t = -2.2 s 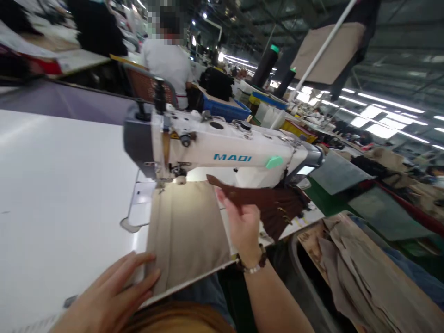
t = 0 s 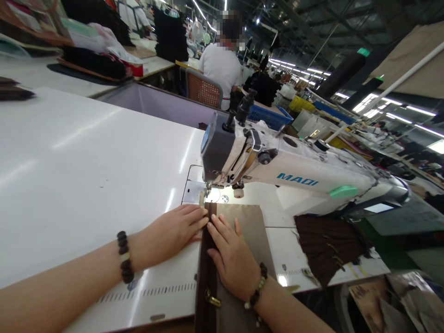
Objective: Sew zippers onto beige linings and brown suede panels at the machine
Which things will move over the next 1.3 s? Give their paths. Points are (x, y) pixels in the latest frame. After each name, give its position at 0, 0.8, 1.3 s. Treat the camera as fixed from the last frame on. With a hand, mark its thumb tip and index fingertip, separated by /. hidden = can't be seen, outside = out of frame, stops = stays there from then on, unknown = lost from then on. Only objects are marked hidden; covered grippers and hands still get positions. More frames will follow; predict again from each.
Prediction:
beige fabric lining: (236, 268) (235, 253) (235, 251)
brown zipper with gold pull: (207, 271) (208, 251) (210, 251)
left hand: (204, 235)/(209, 222) (205, 223)/(211, 206) (193, 311)/(212, 306)
right hand: (212, 248)/(205, 224) (212, 227)/(207, 207) (212, 226)/(208, 207)

